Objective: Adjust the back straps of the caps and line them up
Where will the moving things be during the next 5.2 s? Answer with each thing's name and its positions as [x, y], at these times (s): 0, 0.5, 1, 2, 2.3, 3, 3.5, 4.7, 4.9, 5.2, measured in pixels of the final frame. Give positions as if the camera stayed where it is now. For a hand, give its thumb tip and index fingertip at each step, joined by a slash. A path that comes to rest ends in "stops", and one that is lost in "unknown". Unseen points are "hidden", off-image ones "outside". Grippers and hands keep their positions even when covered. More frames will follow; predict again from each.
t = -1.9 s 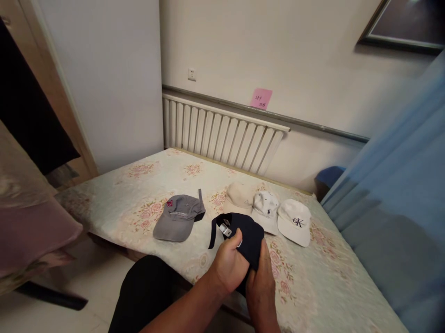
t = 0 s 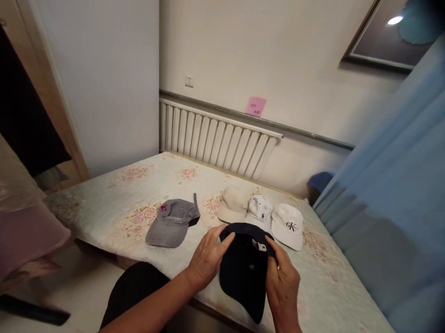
dark navy baseball cap: [244, 268] [247, 274] [236, 278] [233, 280] [233, 281] [233, 285] [234, 283] [232, 289] stops
left hand: [219, 247]/[232, 233] [225, 229]/[232, 230] [224, 222]/[231, 222] [229, 248]/[238, 246] [230, 260]/[242, 259] [232, 257]/[231, 259] [230, 251]/[237, 250] [239, 262]/[239, 262] [241, 259]/[240, 258] [241, 255]/[237, 253]
right hand: [272, 255]/[267, 238] [274, 243]/[268, 232] [264, 241]/[260, 240] [254, 239]/[252, 236] [254, 244]/[253, 234] [251, 253]/[250, 249] [252, 255]/[251, 251] [250, 262]/[246, 258] [248, 265]/[243, 255] [247, 266]/[243, 257]

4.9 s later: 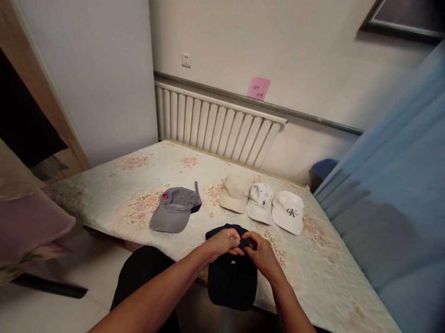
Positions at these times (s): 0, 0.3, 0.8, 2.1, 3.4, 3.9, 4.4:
left hand: [240, 243]/[239, 242] [240, 239]/[237, 238] [240, 241]/[236, 237] [238, 241]/[236, 240] [242, 252]/[241, 252] [240, 254]/[239, 254] [240, 255]/[238, 254]
right hand: [248, 248]/[242, 240] [246, 250]/[242, 242] [248, 251]/[244, 247] [249, 253]/[245, 248] [250, 256]/[245, 251] stops

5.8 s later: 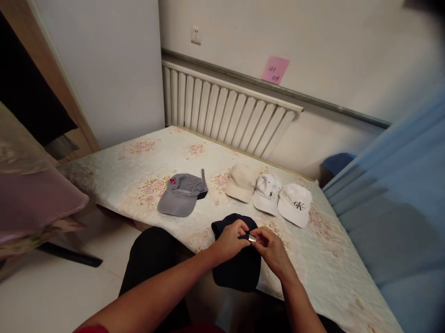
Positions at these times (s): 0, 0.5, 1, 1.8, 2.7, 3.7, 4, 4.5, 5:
left hand: [250, 243]/[249, 233] [252, 243]/[253, 238] [250, 241]/[252, 236] [246, 240]/[249, 233] [246, 238]/[245, 236] [248, 241]/[248, 239] [249, 240]/[247, 238] [244, 239]/[245, 230] [241, 238]/[245, 231]

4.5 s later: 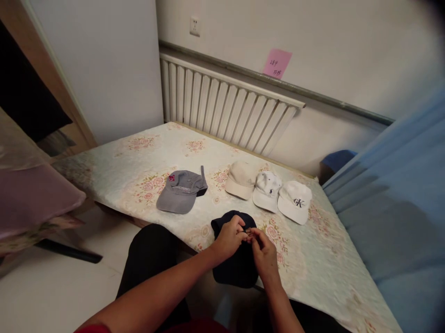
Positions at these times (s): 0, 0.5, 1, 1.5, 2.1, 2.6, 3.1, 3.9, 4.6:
dark navy baseball cap: [236, 254] [235, 253] [235, 253] [235, 253] [236, 257] [236, 257] [236, 252] [237, 250] [231, 245]
left hand: [244, 236]/[245, 228] [241, 235]/[245, 228] [241, 234]/[244, 234] [241, 235]/[244, 233] [246, 241]/[248, 237] [246, 243]/[248, 240] [236, 239]/[238, 230] [226, 214]/[233, 215] [210, 212]/[221, 211]
right hand: [253, 237]/[248, 231] [252, 233]/[249, 237] [251, 234]/[249, 241] [250, 236]/[251, 244] [248, 237]/[250, 242] [247, 240]/[251, 238] [253, 238]/[256, 235] [263, 237]/[266, 234] [257, 234]/[260, 232]

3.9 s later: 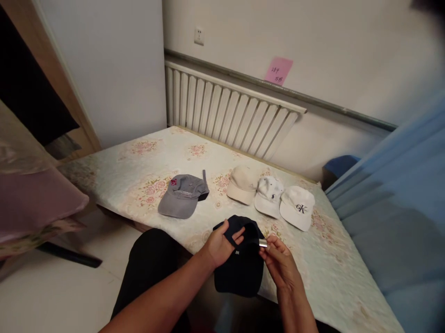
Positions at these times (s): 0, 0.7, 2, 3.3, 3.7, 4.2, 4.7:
dark navy baseball cap: [239, 257] [234, 251] [229, 246] [233, 248] stops
left hand: [228, 219]/[236, 221] [212, 217]/[223, 216] [248, 247]/[249, 233] [244, 238]/[246, 229] stops
right hand: [266, 244]/[269, 241] [260, 241]/[263, 239] [254, 239]/[258, 237] [252, 245]/[254, 243] [250, 246]/[251, 245] stops

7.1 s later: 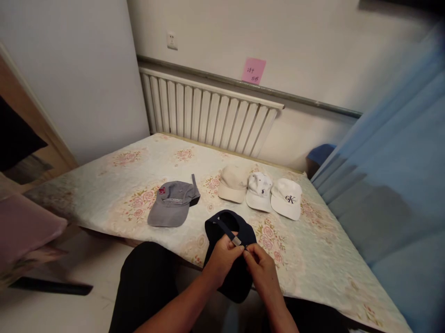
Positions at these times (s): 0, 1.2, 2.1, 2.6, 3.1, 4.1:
left hand: [245, 247]/[242, 236] [243, 251]/[243, 249] [243, 245]/[244, 242] [244, 242]/[243, 240] [243, 239]/[241, 239] [245, 240]/[238, 243]
right hand: [246, 251]/[247, 259] [243, 249]/[240, 251] [247, 251]/[241, 246] [246, 250]/[242, 249] [252, 253]/[252, 257] [241, 266]/[238, 265]

